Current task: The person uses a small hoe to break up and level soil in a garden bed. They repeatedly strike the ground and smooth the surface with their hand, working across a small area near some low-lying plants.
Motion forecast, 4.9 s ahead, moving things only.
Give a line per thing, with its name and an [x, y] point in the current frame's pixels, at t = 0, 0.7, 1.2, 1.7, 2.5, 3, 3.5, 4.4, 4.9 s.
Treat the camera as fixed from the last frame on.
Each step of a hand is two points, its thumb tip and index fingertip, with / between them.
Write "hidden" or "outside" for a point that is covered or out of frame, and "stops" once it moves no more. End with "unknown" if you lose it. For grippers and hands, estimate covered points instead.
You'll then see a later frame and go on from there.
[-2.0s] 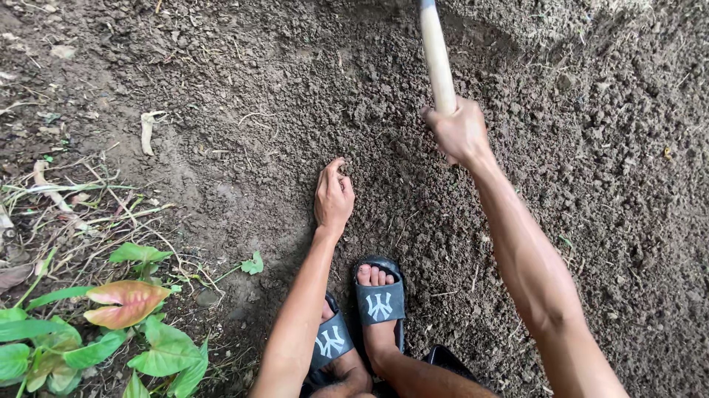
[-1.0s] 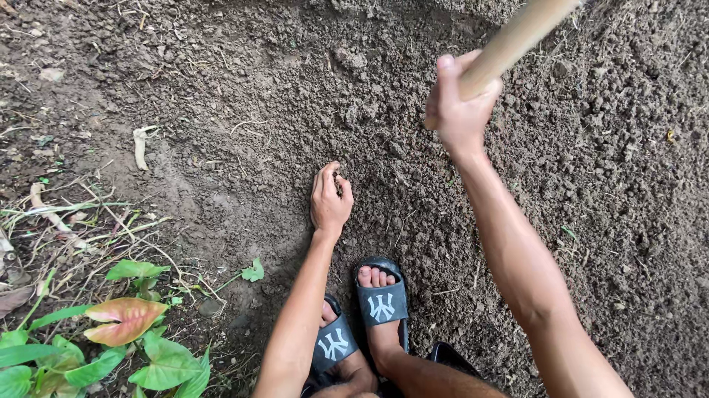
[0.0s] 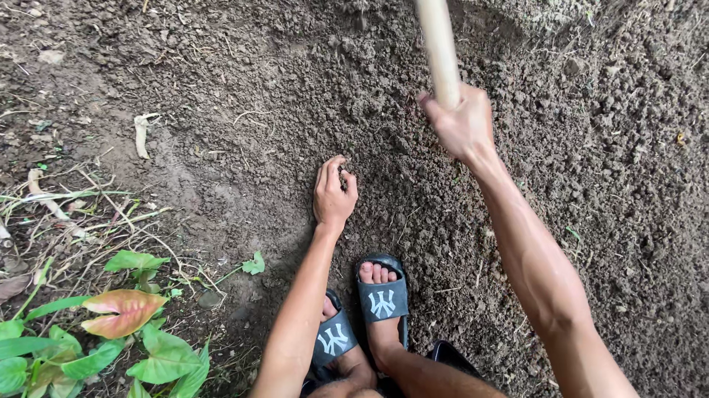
small hoe with wooden handle: [435, 28] [448, 20] [395, 37] [380, 39] [389, 83] [407, 57] [570, 8] [436, 29] [522, 11]
right hand: [427, 101]/[438, 112] [430, 77]/[442, 91] [410, 111]/[421, 108] [408, 112]/[412, 102] [406, 136]/[420, 147] [423, 90]/[421, 127] [541, 36]/[494, 63] [439, 78]/[437, 103] [489, 52]/[463, 79]

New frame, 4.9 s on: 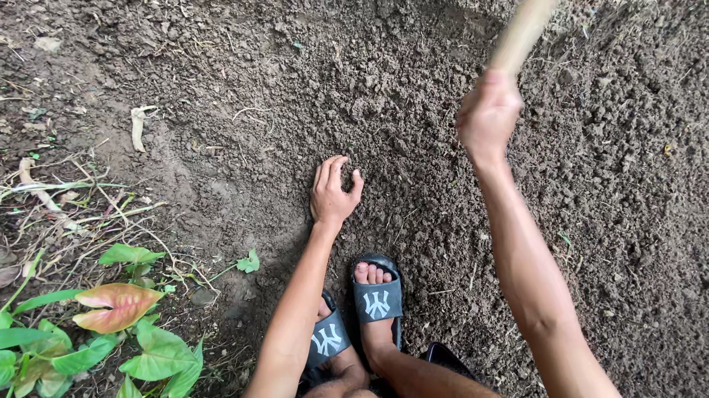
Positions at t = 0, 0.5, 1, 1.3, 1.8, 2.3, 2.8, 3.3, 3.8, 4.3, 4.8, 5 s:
small hoe with wooden handle: [527, 24] [552, 24] [510, 34] [478, 34] [532, 29] [503, 36] [445, 28] [428, 51] [437, 65] [436, 45] [463, 143] [553, 75]
left hand: [353, 172]/[344, 159] [356, 167]/[345, 162] [355, 167]/[344, 163] [353, 166]/[343, 162] [352, 167]/[343, 163] [352, 167]/[343, 164] [351, 167]/[343, 163] [350, 167]/[342, 163] [349, 166]/[341, 163] [346, 167]/[339, 164] [351, 140]/[320, 110] [361, 104]/[324, 70]
right hand: [494, 63]/[468, 88] [537, 51]/[498, 82] [502, 95]/[478, 119] [460, 78]/[445, 101] [519, 50]/[486, 81] [496, 91]/[471, 119] [455, 73]/[447, 107] [433, 101]/[429, 130] [446, 110]/[442, 138] [450, 74]/[427, 115] [479, 195]/[478, 204] [533, 137]/[497, 149]

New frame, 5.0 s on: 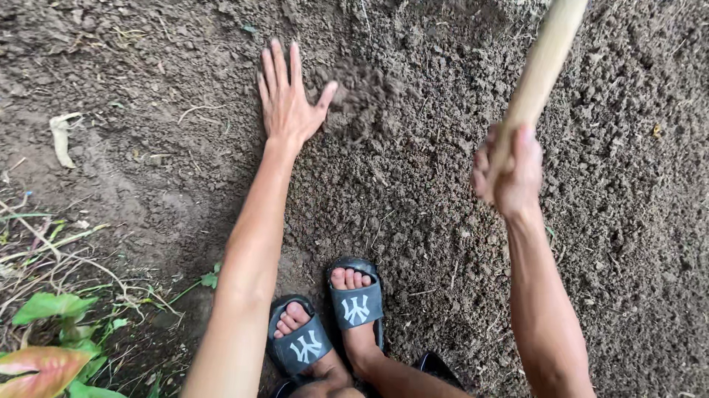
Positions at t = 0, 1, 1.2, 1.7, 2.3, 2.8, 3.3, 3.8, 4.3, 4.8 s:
small hoe with wooden handle: [552, 50] [460, 134] [566, 96] outside [654, 5] [589, 30] [507, 47] [594, 39] [534, 28] [507, 46]
left hand: [334, 81]/[289, 40] [295, 105]/[290, 88] [284, 102]/[279, 91] [343, 87]/[318, 96] [376, 129]/[374, 106] [389, 138]/[381, 109] [400, 134]/[393, 108] [391, 149]/[376, 117] [384, 170]/[365, 134] [346, 130]/[342, 115]
right hand: [526, 124]/[486, 137] [455, 187]/[444, 200] [542, 190]/[537, 191] [645, 86]/[585, 93] [575, 57]/[537, 92] [553, 81]/[526, 123] [506, 101]/[494, 133] [566, 106]/[533, 127] [522, 82]/[499, 115] [504, 94]/[487, 129]

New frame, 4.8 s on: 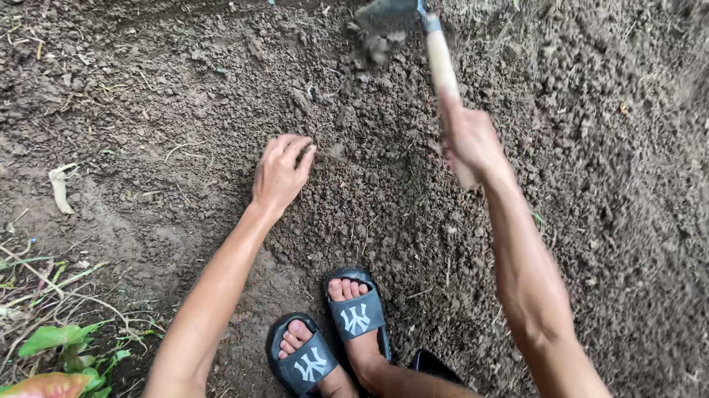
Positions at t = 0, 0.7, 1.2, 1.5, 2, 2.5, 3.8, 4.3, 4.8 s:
small hoe with wooden handle: [440, 57] [521, 51] [447, 57] [411, 54] [419, 61] [424, 46] [474, 147] [503, 182] [471, 137]
left hand: [312, 154]/[307, 142] [300, 147]/[272, 121] [298, 147]/[270, 122] [298, 147]/[270, 122] [297, 148]/[271, 122] [297, 149]/[270, 125] [351, 106]/[342, 93] [277, 37]/[270, 29] [325, 135]/[295, 117]
right hand: [447, 100]/[440, 134] [506, 92]/[468, 116] [438, 101]/[431, 122] [419, 99]/[426, 110] [421, 105]/[432, 116] [433, 91]/[452, 108] [470, 192]/[459, 212] [494, 221]/[483, 245] [484, 159]/[458, 185]

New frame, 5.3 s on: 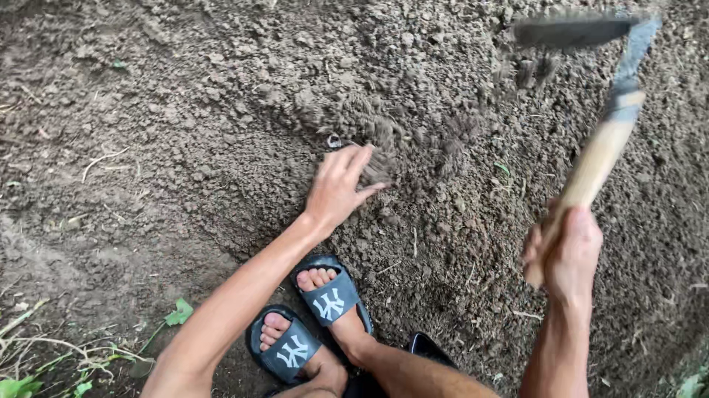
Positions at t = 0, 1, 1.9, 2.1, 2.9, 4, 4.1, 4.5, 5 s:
small hoe with wooden handle: [606, 146] [521, 156] [641, 136] [606, 53] [473, 184] [684, 227] [694, 222] [543, 166] [321, 37]
left hand: [387, 191]/[373, 147] [339, 143]/[315, 141] [392, 201]/[358, 147] [386, 189]/[395, 165] [283, 132]/[241, 102] [419, 214]/[423, 186] [398, 232]/[381, 196] [407, 238]/[395, 185] [275, 149]/[230, 129]
right hand: [578, 208]/[540, 205] [518, 211]/[524, 214] [633, 193]/[641, 197] [552, 113]/[528, 139] [484, 226]/[488, 224] [650, 250]/[659, 257] [636, 249]/[629, 261] [542, 191]/[560, 192] [364, 67]/[369, 69]

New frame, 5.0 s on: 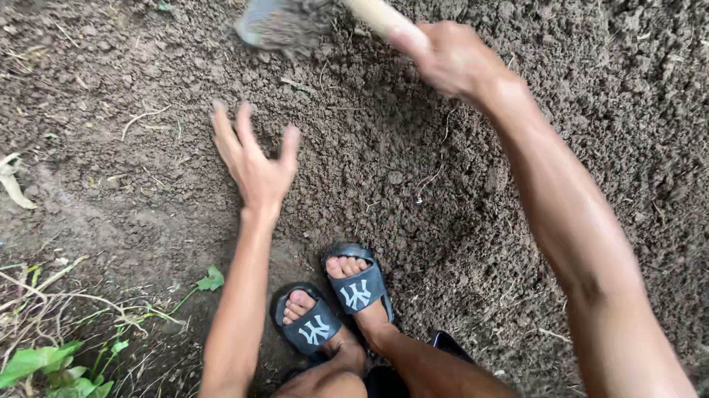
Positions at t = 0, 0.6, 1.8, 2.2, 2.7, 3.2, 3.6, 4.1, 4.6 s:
small hoe with wooden handle: [371, 11] outside [377, 32] [394, 111] [676, 151] [408, 106] [676, 140] [500, 29] outside
left hand: [304, 127]/[260, 100] [488, 156]/[471, 123] [293, 171]/[257, 151] [302, 169]/[257, 150] [412, 205]/[395, 182] [297, 138]/[257, 119] [458, 159]/[433, 132] [384, 164]/[363, 139] [431, 118]/[387, 76]
right hand: [414, 51]/[416, 53] [658, 182]/[649, 195] [398, 85]/[405, 93] [431, 148]/[444, 146] [609, 166]/[626, 156] [443, 138]/[461, 141] [656, 172]/[675, 172] [525, 59]/[540, 89] [702, 226]/[681, 248]

